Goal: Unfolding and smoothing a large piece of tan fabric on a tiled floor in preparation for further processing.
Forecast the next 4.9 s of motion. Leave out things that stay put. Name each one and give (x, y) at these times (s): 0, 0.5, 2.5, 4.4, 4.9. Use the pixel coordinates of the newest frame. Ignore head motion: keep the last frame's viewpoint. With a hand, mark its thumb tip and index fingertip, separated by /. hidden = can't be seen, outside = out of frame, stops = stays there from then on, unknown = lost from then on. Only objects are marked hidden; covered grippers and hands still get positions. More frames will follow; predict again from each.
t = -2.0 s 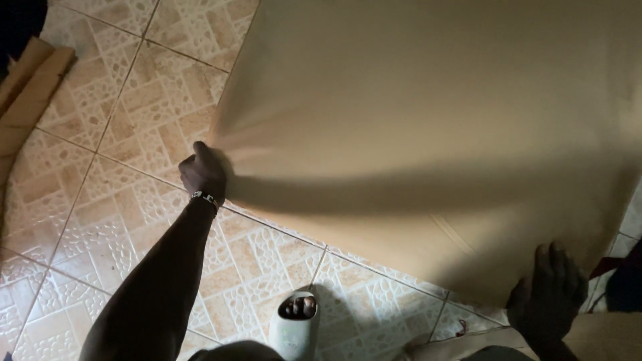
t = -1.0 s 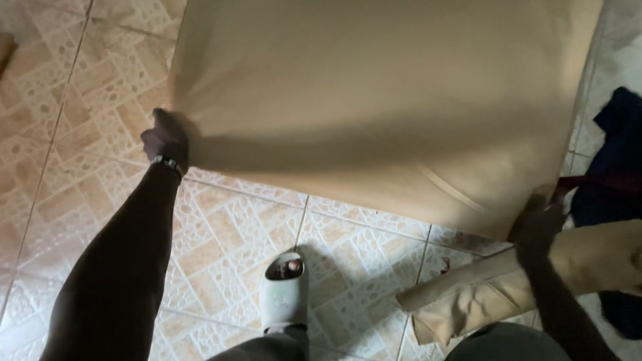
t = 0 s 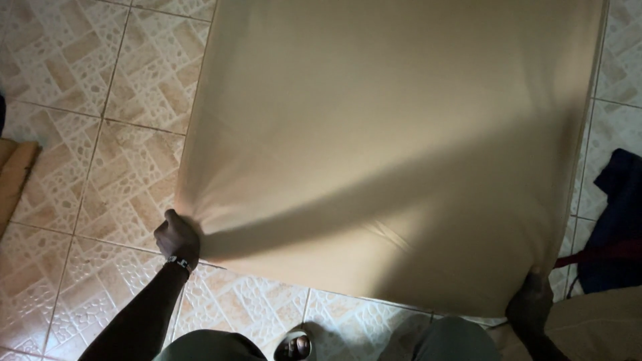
tan fabric sheet: (391, 140) (364, 170) (388, 153) (382, 163) (384, 159)
left hand: (168, 213)/(182, 223) (163, 205)/(171, 222) (221, 196)/(185, 176) stops
right hand: (535, 269)/(525, 284) (542, 261)/(519, 266) unknown

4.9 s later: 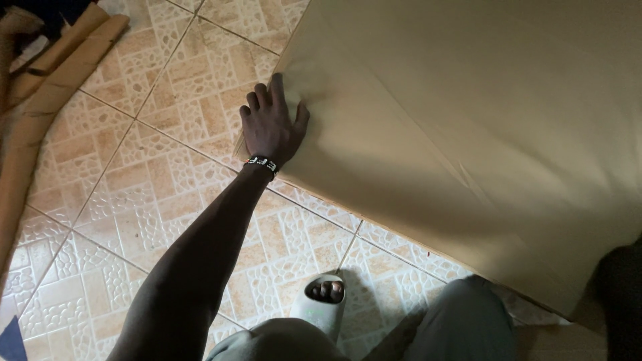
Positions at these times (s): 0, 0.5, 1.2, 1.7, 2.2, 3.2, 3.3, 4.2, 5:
left hand: (302, 105)/(277, 75) (376, 149)/(366, 102) (391, 176)/(394, 125) outside unknown

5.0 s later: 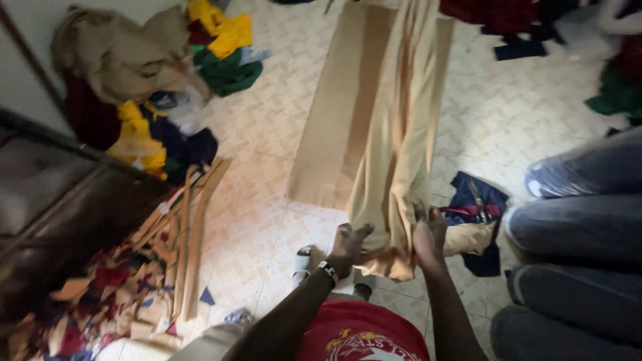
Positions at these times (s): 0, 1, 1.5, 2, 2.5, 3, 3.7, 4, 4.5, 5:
tan fabric sheet: (403, 140) (398, 135) (381, 95) (372, 86) (436, 117) (384, 104) (400, 82) (394, 74) (381, 78) (373, 89)
left hand: (380, 223)/(367, 229) (372, 162)/(372, 174) (368, 213)/(364, 190) (367, 204)/(366, 212) (337, 180)/(339, 178) (415, 240)/(423, 241) (401, 179)/(391, 178) (408, 210)/(401, 208) (386, 147)/(379, 160) (387, 172)/(387, 176)
right hand: (418, 202)/(418, 210) (437, 213)/(433, 216) (395, 207)/(402, 198) (407, 183)/(407, 173) (525, 195)/(493, 180) (417, 165)/(416, 145) (403, 126)/(402, 132) (394, 148)/(396, 149) (389, 168)/(379, 169) (383, 169)/(380, 183)

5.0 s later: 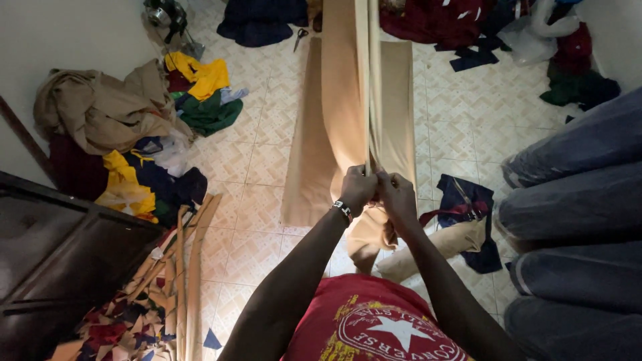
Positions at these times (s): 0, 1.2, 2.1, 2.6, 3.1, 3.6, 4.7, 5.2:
tan fabric sheet: (356, 100) (356, 128) (366, 142) (345, 136) (334, 137) (316, 127) (357, 152) (346, 137)
left hand: (379, 177)/(380, 181) (365, 196)/(359, 195) (336, 212)/(332, 223) (351, 207)/(349, 203) (348, 207)/(348, 215) (322, 207)/(326, 210) (363, 227)/(364, 225) (352, 223)/(355, 230)
right hand: (376, 173)/(375, 186) (383, 214)/(397, 197) (394, 217)/(400, 225) (362, 220)/(361, 224) (353, 223)/(348, 224) (330, 228)/(328, 228) (360, 238)/(361, 241) (350, 244)/(352, 248)

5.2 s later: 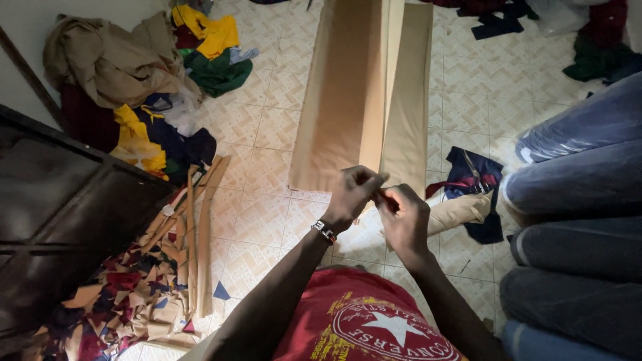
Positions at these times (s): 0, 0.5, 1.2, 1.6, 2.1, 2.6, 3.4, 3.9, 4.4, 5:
tan fabric sheet: (381, 85) (366, 77) (345, 63) (349, 45) (452, 48) (286, 41) (380, 140) (370, 164) (366, 167) (364, 169)
left hand: (381, 175)/(382, 182) (365, 165)/(362, 165) (358, 147)/(352, 154) (376, 107)/(369, 113) unknown
right hand: (377, 195)/(379, 199) (380, 149)/(365, 152) (353, 169)/(355, 167) (374, 165)/(367, 160) (351, 188)/(339, 183) (429, 161)/(422, 176) (466, 165)/(467, 171) unknown

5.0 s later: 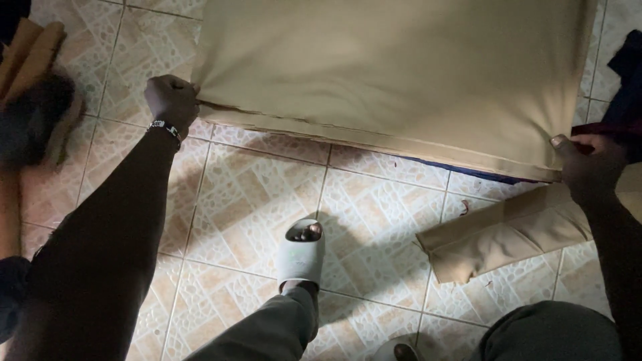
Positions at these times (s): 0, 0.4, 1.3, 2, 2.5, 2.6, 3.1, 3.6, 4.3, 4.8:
tan fabric sheet: (391, 70) (390, 74) (384, 80) (389, 80) (384, 77) (383, 77) (381, 77) (379, 78) (383, 78) (387, 78)
left hand: (193, 87)/(195, 91) (197, 91)/(191, 97) (194, 92)/(188, 100) (192, 97)/(188, 99) (195, 95)/(188, 99) (195, 96)/(186, 100) (192, 99)/(188, 100) (186, 102)/(188, 97) (176, 100)/(181, 96) (337, 74)/(307, 36)
right hand: (556, 135)/(567, 139) (556, 141)/(567, 147) (555, 145)/(560, 155) (556, 145)/(566, 150) (553, 154)/(559, 157) (553, 153)/(560, 155) (552, 155)/(557, 156) (555, 158)/(555, 167) (554, 162)/(557, 163) (552, 186)/(548, 171)

